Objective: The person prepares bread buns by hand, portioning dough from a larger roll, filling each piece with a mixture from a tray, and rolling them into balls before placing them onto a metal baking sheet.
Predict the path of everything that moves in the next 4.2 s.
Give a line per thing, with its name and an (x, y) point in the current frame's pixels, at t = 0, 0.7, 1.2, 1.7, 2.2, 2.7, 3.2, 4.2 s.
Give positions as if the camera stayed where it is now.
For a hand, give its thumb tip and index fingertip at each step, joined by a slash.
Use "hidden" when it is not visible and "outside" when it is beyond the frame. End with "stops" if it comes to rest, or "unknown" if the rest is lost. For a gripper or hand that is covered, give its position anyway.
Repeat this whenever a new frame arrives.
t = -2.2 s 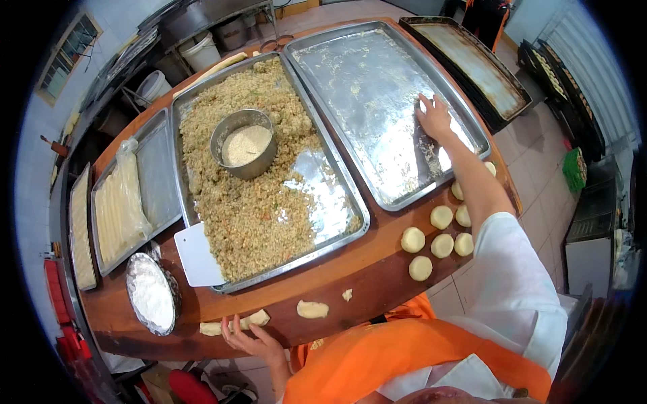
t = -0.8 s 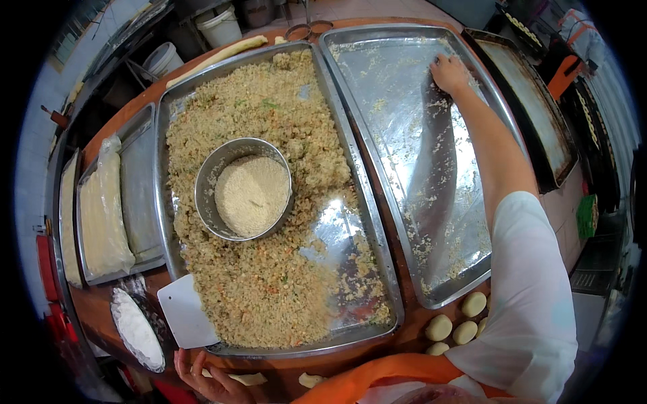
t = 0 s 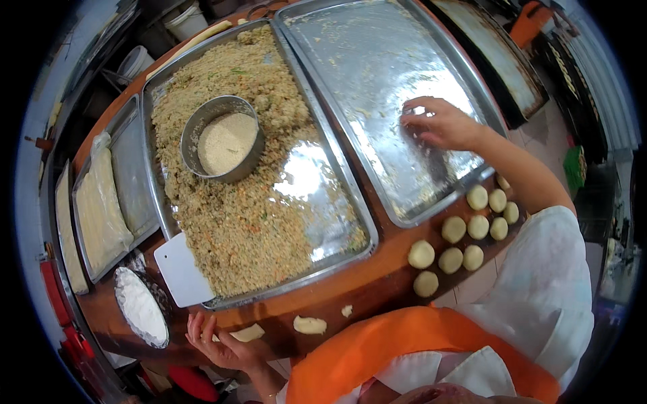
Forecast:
left hand: (217, 331)/(215, 320) (219, 360)/(218, 353) (223, 375)/(221, 369) (218, 359)/(220, 354) (227, 353)/(227, 348) (251, 345)/(251, 337) (251, 336)/(255, 328) (237, 329)/(235, 318)
right hand: (424, 132)/(405, 112) (454, 161)/(453, 156) (425, 106)/(416, 89) (399, 117)/(391, 105) (231, 131)/(219, 122) (213, 95)/(223, 100) (436, 114)/(438, 119) (345, 28)/(346, 34)

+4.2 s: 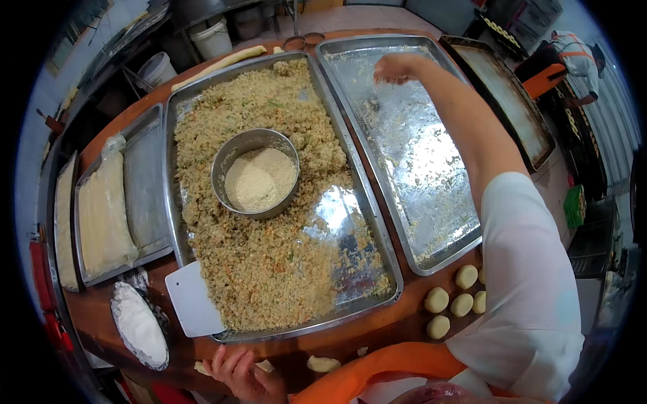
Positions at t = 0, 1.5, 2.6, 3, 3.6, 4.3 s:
left hand: (253, 363)/(250, 352) (246, 372)/(253, 363) (250, 356)/(254, 346) (255, 370)/(259, 362) outside/(279, 403) (497, 258)/(512, 228)
right hand: (381, 73)/(381, 78) (503, 189)/(502, 189) (401, 66)/(404, 68) (441, 81)/(441, 84) (415, 183)/(418, 182) (489, 158)/(459, 140)

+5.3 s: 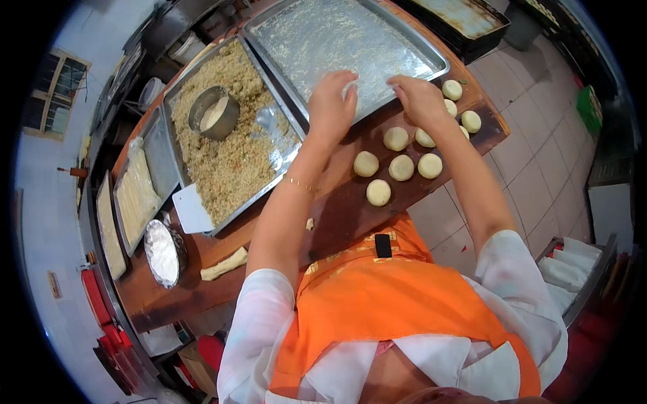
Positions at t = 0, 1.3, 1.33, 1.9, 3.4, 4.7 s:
dough ball: (396, 138) (372, 150) (371, 152) (364, 159) (366, 156) (346, 82)
left hand: (351, 87)/(352, 78) (305, 217)/(303, 212) (304, 219)/(303, 215) (302, 226)/(303, 221) (335, 69)/(338, 53) (248, 224)/(251, 216)
right hand: (392, 94)/(391, 90) (380, 157)/(368, 136) (378, 159)/(365, 139) (374, 168)/(354, 150) (366, 131)/(359, 117) (343, 97)/(338, 82)

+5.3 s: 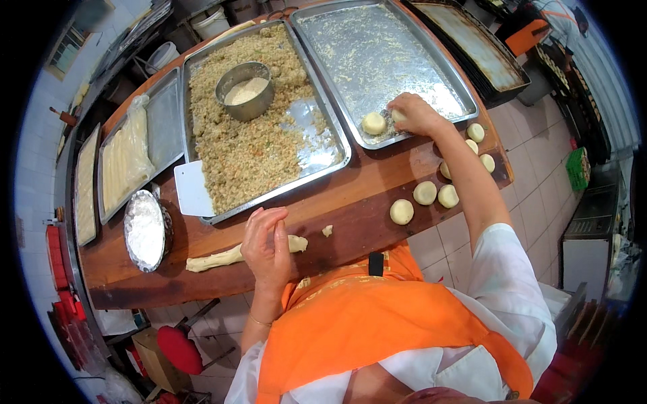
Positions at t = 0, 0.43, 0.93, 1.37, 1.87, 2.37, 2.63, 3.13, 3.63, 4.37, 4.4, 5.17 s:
dough ball: (401, 211) (401, 211) (398, 213) (405, 187) (426, 108) stops
dough ball: (425, 193) (424, 192) (404, 204) (408, 178) (427, 101) (451, 97) (444, 105) stops
dough ball: (446, 170) (446, 170) (446, 170) (446, 170) (446, 170) (446, 170) (446, 170) (446, 170) (448, 166) (372, 97) (369, 96) (362, 97)
dough ball: (447, 142) (447, 142) (447, 142) (447, 142) (447, 142) (447, 142) (447, 142) (448, 142) (451, 159) (373, 90) (371, 89) (390, 87)
right hand: (399, 120)/(392, 106) (427, 197)/(415, 177) (405, 220)/(393, 198) (408, 193)/(406, 174) (423, 114)/(420, 95) (446, 107)/(444, 92) (444, 112)/(437, 96) (444, 145)/(452, 133) (443, 166)/(446, 144) (372, 105)/(368, 82) (369, 105)/(364, 83) (387, 101)/(385, 80)

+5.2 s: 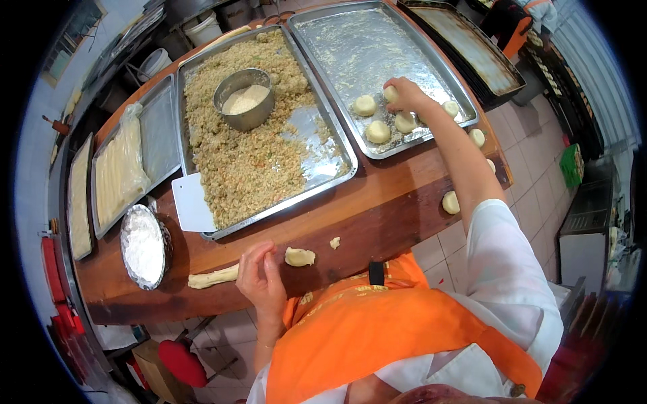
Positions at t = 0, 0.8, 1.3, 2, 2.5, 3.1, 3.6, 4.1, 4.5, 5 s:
dough ball: (451, 202) (446, 205) (473, 178) (425, 87) (432, 75) (434, 87) stops
dough ball: (476, 180) (476, 180) (471, 183) (421, 94) (414, 92) stops
dough ball: (473, 154) (473, 154) (473, 154) (473, 154) (473, 154) (473, 154) (473, 154) (468, 156) (378, 79) (349, 82)
dough ball: (490, 166) (490, 166) (490, 166) (490, 166) (490, 166) (490, 166) (488, 170) (473, 153) (385, 73) (351, 70)
left hand: (267, 254)/(271, 246) (295, 249)/(301, 242) (294, 255)/(300, 247) (277, 239)/(282, 230) (278, 229)/(283, 221) (285, 222)/(292, 214) (298, 237)/(305, 230) (294, 246)/(298, 240) (269, 239)/(273, 230) (253, 232)/(256, 223)
right hand: (388, 108)/(385, 87) (441, 212)/(445, 192) (467, 188)/(475, 166) (418, 97)/(421, 81) (420, 81)/(422, 71) (482, 115)/(483, 113) (475, 173)/(482, 157) (462, 157)/(469, 140) (377, 87)/(380, 65) (345, 82)/(346, 70)

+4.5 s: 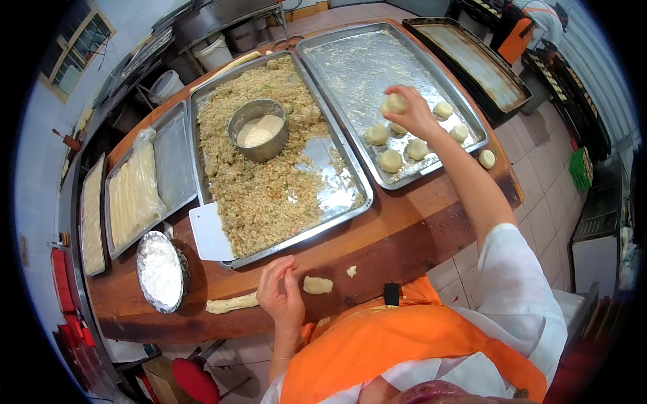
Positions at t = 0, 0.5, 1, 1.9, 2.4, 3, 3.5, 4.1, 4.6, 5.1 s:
dough ball: (389, 108) (361, 110) stops
dough ball: (396, 102) (363, 98) (385, 102) stops
dough ball: (486, 159) (486, 159) (486, 159) (488, 156) (415, 93) stops
left hand: (288, 270)/(291, 262) (272, 262)/(275, 254) (278, 261)/(282, 253) (302, 255)/(308, 247) (289, 250)/(294, 242) (285, 251)/(290, 245) (305, 271)/(305, 265) (324, 282)/(326, 273) (266, 314)/(261, 302) (226, 308)/(213, 290)
right hand: (388, 114)/(390, 92) (356, 110)/(357, 97) (388, 100)/(388, 85) (483, 156)/(490, 145) (416, 100)/(411, 85) (419, 104)/(418, 93) (365, 227)/(365, 221) (402, 243)/(404, 238) (371, 268)/(371, 262) (276, 289)/(268, 278)

